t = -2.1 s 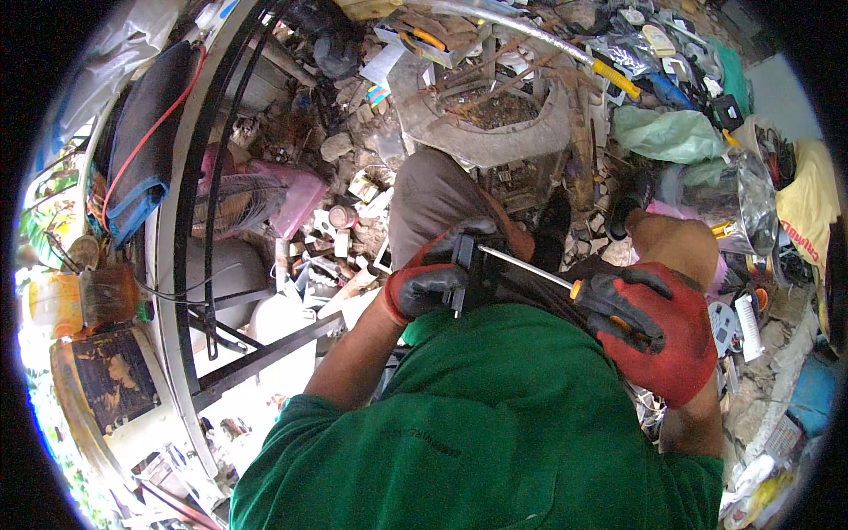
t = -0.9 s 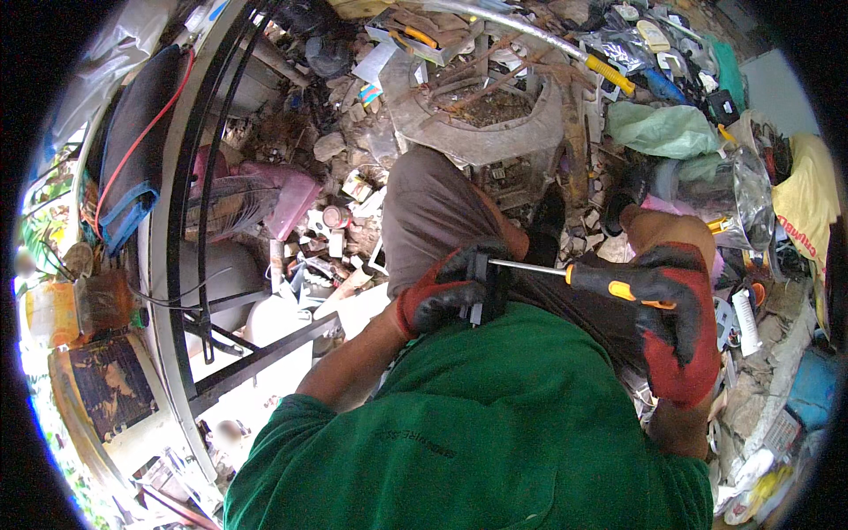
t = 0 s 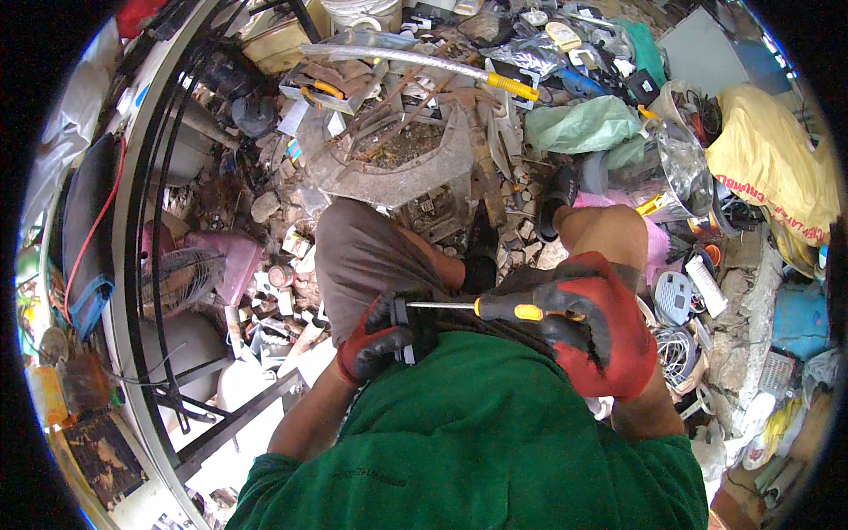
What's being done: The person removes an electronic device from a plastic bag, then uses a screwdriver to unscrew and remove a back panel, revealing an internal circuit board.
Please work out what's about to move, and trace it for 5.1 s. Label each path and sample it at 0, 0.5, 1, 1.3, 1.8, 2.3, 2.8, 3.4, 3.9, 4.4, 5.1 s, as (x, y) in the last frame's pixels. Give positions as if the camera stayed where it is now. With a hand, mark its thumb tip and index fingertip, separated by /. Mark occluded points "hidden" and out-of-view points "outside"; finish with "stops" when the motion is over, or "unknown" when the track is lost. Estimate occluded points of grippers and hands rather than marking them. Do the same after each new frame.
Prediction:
black and orange screwdriver: (494, 307) (495, 306) (498, 298) (500, 301) (499, 302) (502, 298) (497, 297) (500, 299) (490, 305) (512, 299) (508, 296)
small black electronic device with green circuit board: (407, 329) (406, 330) (407, 330) (408, 328) (408, 329) (409, 327) (408, 324) (409, 323) (407, 320) (390, 310) (397, 313)
black plastic back panel: (424, 330) (423, 332) (424, 330) (426, 330) (425, 329) (426, 327) (425, 325) (426, 324) (423, 319) (402, 308) (409, 310)
left hand: (405, 334)/(418, 294) (407, 334)/(420, 295) (408, 335)/(423, 295) (409, 333)/(424, 295) (410, 333)/(424, 295) (407, 331)/(421, 293) (406, 329)/(419, 289) (405, 329)/(414, 286) (405, 327)/(413, 276) (372, 315)/(404, 272) (381, 325)/(407, 272)
right hand: (557, 343)/(560, 282) (562, 338)/(564, 274) (574, 324)/(571, 259) (567, 335)/(570, 263) (567, 333)/(567, 275) (567, 328)/(570, 261) (559, 332)/(559, 264) (561, 340)/(568, 270) (553, 339)/(557, 276) (586, 338)/(594, 280) (573, 335)/(580, 278)

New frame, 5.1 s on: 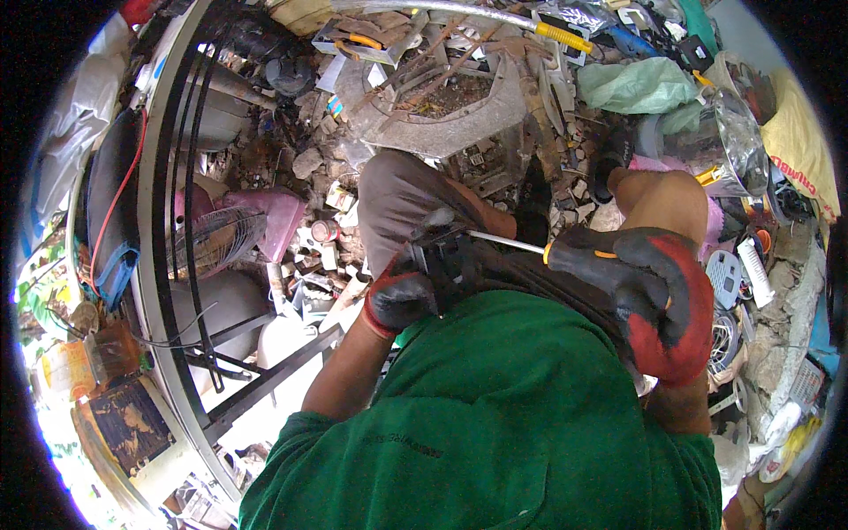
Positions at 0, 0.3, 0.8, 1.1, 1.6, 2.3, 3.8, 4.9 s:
black and orange screwdriver: (563, 256) (579, 258) (575, 263) (575, 269) (576, 267) (574, 268) (562, 224) (533, 370)
small black electronic device with green circuit board: (441, 269) (454, 281) (456, 284) (456, 284) (457, 287) (455, 288) (451, 277) (405, 338)
black plastic back panel: (454, 266) (469, 281) (471, 284) (471, 284) (472, 287) (470, 288) hidden hidden
left hand: (423, 281)/(454, 226) (443, 308)/(465, 235) (450, 308)/(470, 242) (448, 312)/(471, 248) (455, 309)/(471, 252) (450, 312)/(467, 253) (444, 299)/(455, 228) (395, 372)/(424, 335)
right hand: (631, 307)/(643, 243) (659, 288)/(659, 229) (647, 312)/(654, 249) (641, 322)/(643, 259) (639, 310)/(645, 253) (639, 312)/(644, 258) (635, 258)/(633, 191) (552, 224)/(549, 194)

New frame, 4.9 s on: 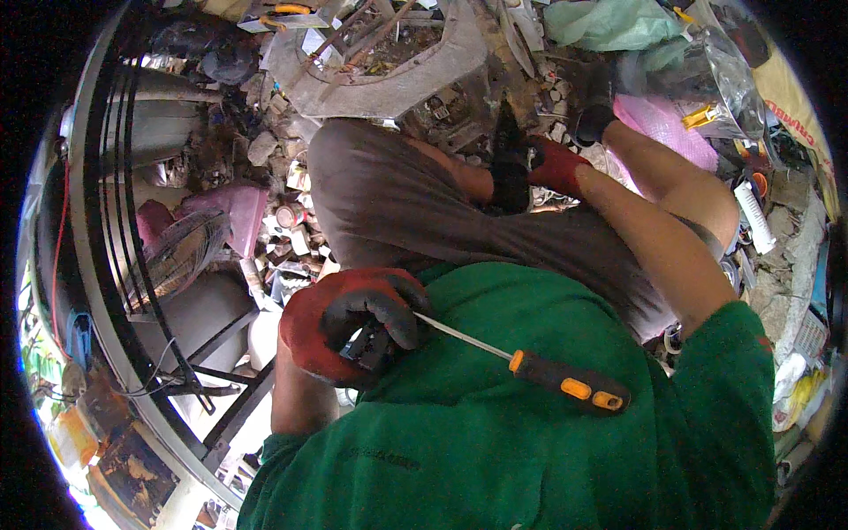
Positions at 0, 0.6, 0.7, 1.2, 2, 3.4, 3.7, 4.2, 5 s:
black and orange screwdriver: (527, 366) (516, 346) (508, 341) (506, 337) (533, 278) (503, 196) (510, 201) (502, 206) (509, 183)
small black electronic device with green circuit board: (372, 344) (360, 335) (354, 337) (353, 337) (390, 290) (486, 218) (490, 219) (493, 229) (516, 231)
black plastic back panel: hidden hidden hidden hidden (411, 295) (493, 215) (491, 215) (483, 228) (453, 244)
left hand: (368, 385)/(393, 339) (362, 380)/(380, 332) (360, 380)/(376, 332) (354, 374)/(360, 347) (393, 341)/(416, 251) (490, 238)/(476, 182) (484, 237)/(471, 174) (480, 244)/(477, 186) (441, 250)/(469, 203)
right hand: (536, 176)/(529, 142) (492, 177)/(494, 149) (483, 171)/(486, 153) (494, 171)/(487, 135) (564, 312)/(548, 256) (506, 262)/(494, 176) (505, 262)/(494, 174) (502, 275)/(482, 180) (547, 236)/(509, 191)

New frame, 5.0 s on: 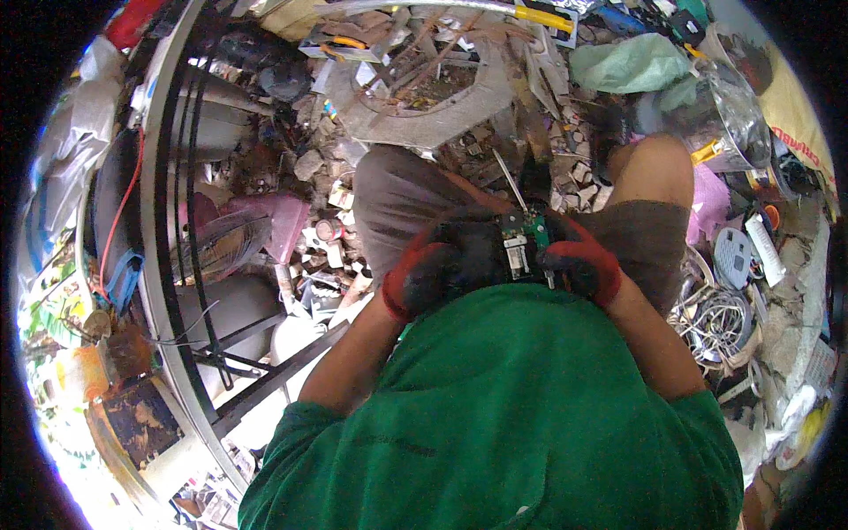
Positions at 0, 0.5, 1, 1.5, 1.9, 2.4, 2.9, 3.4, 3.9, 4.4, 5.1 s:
black and orange screwdriver: (521, 205) (528, 199) (531, 196) (531, 193) (502, 176) (472, 107) (463, 85) (424, 110) (424, 110) (424, 110) (454, 107)
small black electronic device with green circuit board: (525, 246) (526, 237) (527, 234) (526, 233) (497, 221) (389, 189) (363, 184) (347, 178) (390, 190) (414, 210) (373, 212)
black plastic back panel: (470, 252) (447, 238) (401, 235) (381, 241) hidden hidden hidden hidden hidden hidden hidden
left hand: (459, 254)/(487, 220) (440, 245)/(466, 217) (393, 234)/(397, 197) (382, 250)/(368, 217) (428, 253)/(415, 204) (393, 206)/(382, 176) (364, 213)/(351, 167) (308, 196)/(335, 163) (343, 193)/(365, 147) (386, 201)/(403, 171) (336, 203)/(359, 183)
right hand: (550, 249)/(521, 214) (552, 248)/(520, 205) (552, 248)/(525, 203) (547, 250)/(521, 202) (520, 233)/(499, 173) (470, 124)/(477, 90) (475, 124)/(476, 83) (407, 233)/(389, 146) (422, 227)/(406, 172) (428, 238)/(416, 182) (459, 146)/(470, 101)

